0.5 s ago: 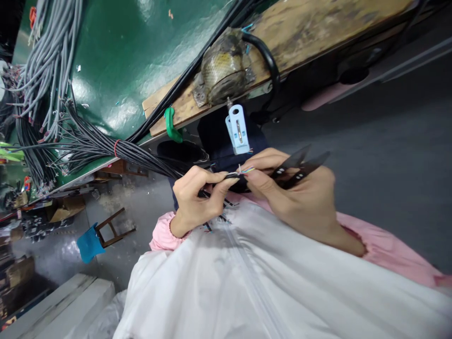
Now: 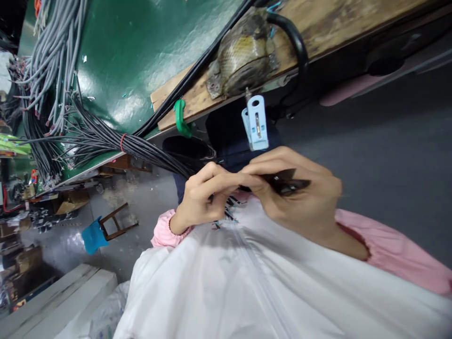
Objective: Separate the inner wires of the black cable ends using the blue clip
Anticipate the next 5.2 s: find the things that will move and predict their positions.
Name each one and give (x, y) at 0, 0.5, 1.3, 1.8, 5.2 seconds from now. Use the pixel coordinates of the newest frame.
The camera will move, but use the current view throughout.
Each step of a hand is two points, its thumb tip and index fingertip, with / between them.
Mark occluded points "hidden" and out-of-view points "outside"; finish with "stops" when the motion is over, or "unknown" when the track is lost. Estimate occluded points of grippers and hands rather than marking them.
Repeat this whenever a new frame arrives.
black thread snips: (286, 183) (296, 201) (288, 94) (273, 90) hidden
light blue clip: (256, 122) (256, 122) (254, 125) (255, 130) (249, 131)
single black cable: (230, 185) (230, 182) (236, 170) (241, 166) hidden
bunch of black cables with colored wire ends: (192, 73) (192, 73) (192, 73) (192, 73) (181, 47)
left hand: (240, 184)/(253, 185) (232, 192)/(237, 202) (237, 171)/(265, 174) (247, 166)/(272, 162) (156, 119)/(153, 120)
right hand: (239, 172)/(238, 183) (246, 180)/(235, 186) (261, 100)/(230, 134) (265, 96)/(232, 133) (201, 194)/(199, 164)

